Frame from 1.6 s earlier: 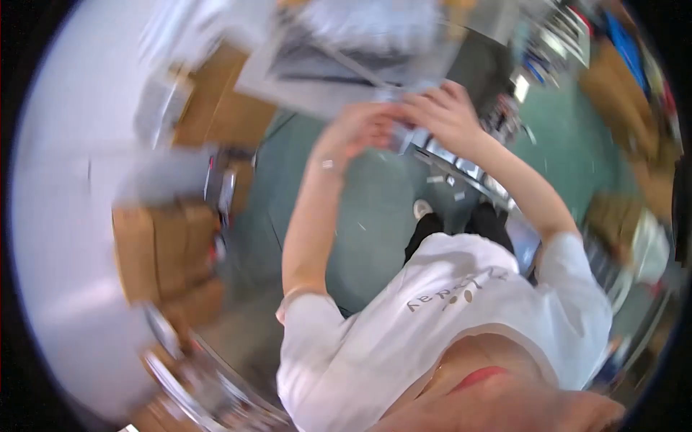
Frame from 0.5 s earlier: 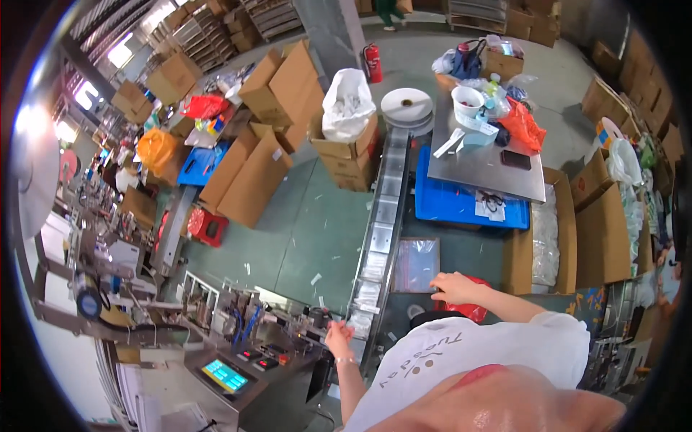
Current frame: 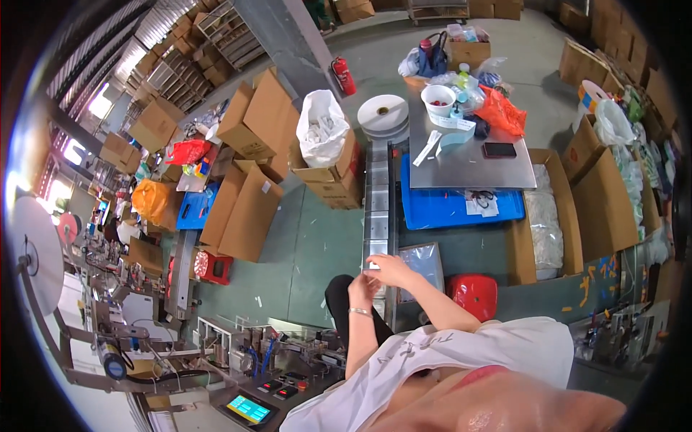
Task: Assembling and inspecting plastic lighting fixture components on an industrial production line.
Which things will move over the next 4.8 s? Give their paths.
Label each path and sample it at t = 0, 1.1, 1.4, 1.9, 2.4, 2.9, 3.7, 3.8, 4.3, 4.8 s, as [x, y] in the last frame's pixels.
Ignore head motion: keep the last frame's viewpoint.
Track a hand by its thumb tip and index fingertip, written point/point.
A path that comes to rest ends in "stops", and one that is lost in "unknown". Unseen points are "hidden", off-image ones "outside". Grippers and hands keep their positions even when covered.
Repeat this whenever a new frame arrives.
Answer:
left hand: [363, 271]/[370, 271] [244, 247]/[248, 248] [232, 236]/[236, 236] [196, 252]/[200, 252] [174, 292]/[177, 292] [148, 299]/[151, 299] [112, 325]/[110, 324] [114, 326]/[111, 324] [113, 320]/[113, 318] [108, 297]/[110, 297]
right hand: [369, 273]/[372, 261] [225, 261]/[224, 259] [211, 243]/[210, 244] [177, 243]/[176, 246] [154, 275]/[155, 279] [138, 285]/[138, 285] [114, 304]/[111, 301] [115, 305]/[113, 302] [112, 300]/[111, 300] [118, 307]/[113, 306]

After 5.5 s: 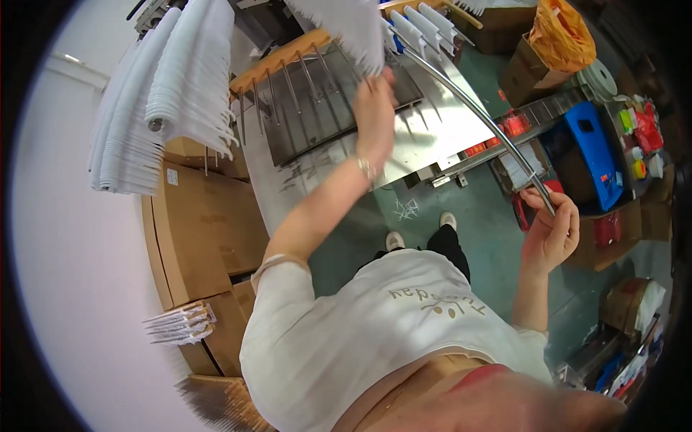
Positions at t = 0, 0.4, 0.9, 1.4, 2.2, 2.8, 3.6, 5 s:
long thin metal rod: [481, 117] [481, 115] [478, 123] [480, 116] [497, 124] [477, 74] [510, 224] [602, 172]
bunch of white plastic hooks: [407, 32] [427, 54] [453, 88] [478, 126] [487, 127] [456, 67] [499, 206] [589, 179]
left hand: [378, 75]/[393, 82] [372, 31]/[380, 29] [376, 39]/[383, 32] [403, 65]/[414, 69] [446, 80]/[457, 74] [406, 29]/[405, 19] [521, 127]/[525, 141] [590, 205]/[585, 203]
right hand: [570, 210]/[551, 191] [537, 179]/[526, 163] [531, 202]/[521, 184] [525, 189]/[514, 174] [542, 197]/[530, 184] [514, 117]/[504, 112] [468, 300]/[486, 300] [610, 123]/[602, 128]

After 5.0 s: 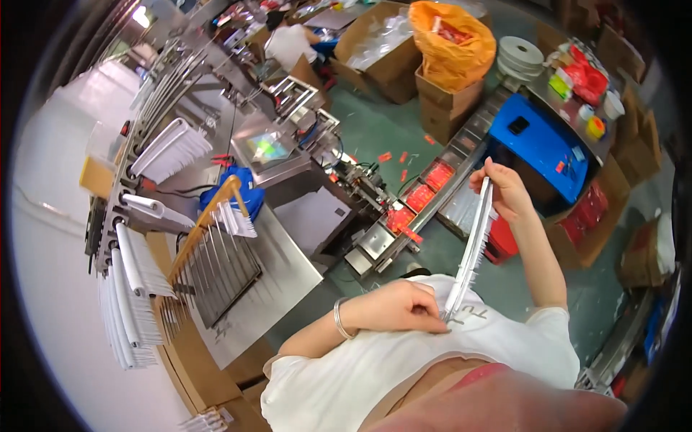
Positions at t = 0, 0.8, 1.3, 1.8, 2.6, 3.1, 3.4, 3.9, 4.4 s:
long thin metal rod: [471, 251] [351, 57] [275, 27] [263, 21] [250, 32] [250, 32] [250, 34] [257, 28] [253, 29]
bunch of white plastic hooks: [471, 254] [345, 52] [281, 35] [267, 37] [253, 44] stops
left hand: [437, 317]/[432, 313] [301, 117]/[297, 111] [216, 76]/[200, 75] [194, 79]/[178, 69] [198, 67]/[200, 62] [205, 68]/[205, 60] [192, 70]/[194, 65] [208, 62]/[209, 55] [204, 64]/[199, 58]
right hand: [490, 158]/[481, 173] [416, 1]/[407, 4] outside outside [324, 7]/[309, 1] stops

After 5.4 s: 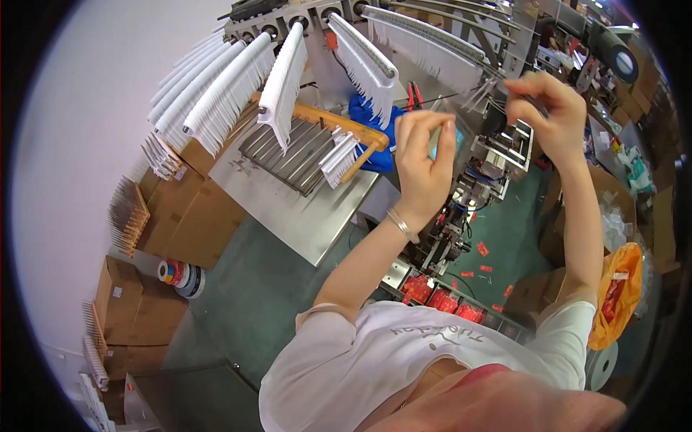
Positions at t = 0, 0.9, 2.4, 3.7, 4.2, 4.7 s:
long thin metal rod: [492, 72] [574, 179] hidden hidden hidden hidden
left hand: [453, 128]/[449, 124] [530, 167]/[510, 151] [421, 206]/[403, 204] [410, 159]/[374, 179] [424, 150]/[388, 168] [427, 153]/[393, 171]
right hand: [513, 109]/[511, 91] [625, 279]/[624, 257] [453, 183]/[470, 156] [502, 195]/[506, 187] [459, 340]/[464, 339] [486, 327]/[495, 323]

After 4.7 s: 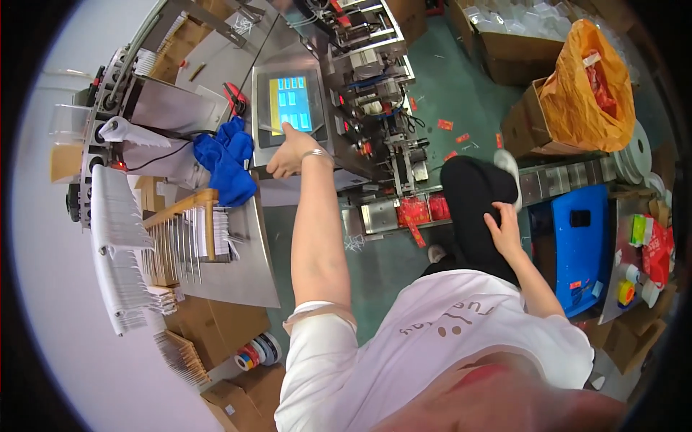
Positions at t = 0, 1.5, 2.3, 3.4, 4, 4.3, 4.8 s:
left hand: [287, 124]/[277, 166] [253, 161]/[252, 173] [228, 182]/[230, 201] [260, 194]/[271, 191] [423, 237]/[422, 242] [415, 247]/[420, 252] [428, 244]/[426, 246]
right hand: [488, 217]/[495, 206] [492, 163]/[492, 155] [493, 151]/[493, 146] [368, 134]/[360, 119] [356, 110]/[350, 102] [397, 120]/[391, 115] [400, 114]/[386, 117]

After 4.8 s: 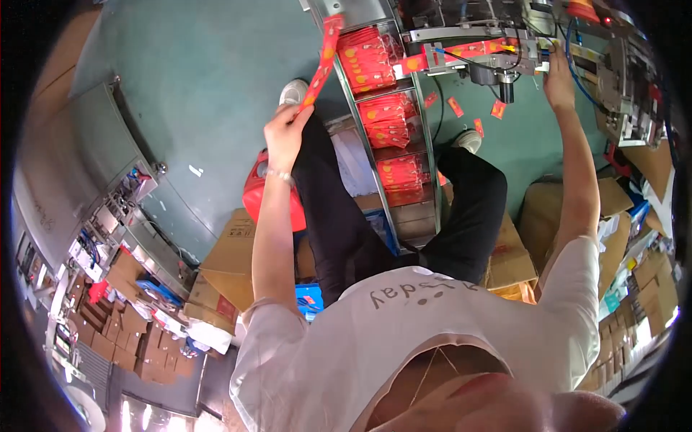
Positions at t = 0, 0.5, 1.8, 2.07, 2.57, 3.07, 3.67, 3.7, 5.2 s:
long red packaging strip: [323, 65] [382, 142] [508, 167] [553, 130] [545, 61] [539, 101] [466, 96] [464, 100] [475, 152]
short red packaging strip: hidden hidden hidden hidden [482, 43] [392, 44] [381, 62] [373, 64] [424, 66]
left hand: [311, 110]/[304, 106] [366, 170]/[363, 166] [473, 211]/[469, 207] [415, 80]/[418, 83] [400, 32]/[396, 30] [396, 49]/[397, 52] [352, 74]/[347, 70] [350, 75]/[340, 68] [399, 46]/[401, 52]
right hand: [550, 69]/[552, 46] [545, 69]/[545, 60] [500, 171]/[491, 165] [543, 118]/[541, 121] [535, 50]/[537, 57] [526, 89]/[524, 90] [445, 87]/[443, 90] [445, 95]/[444, 98] [462, 156]/[455, 158]

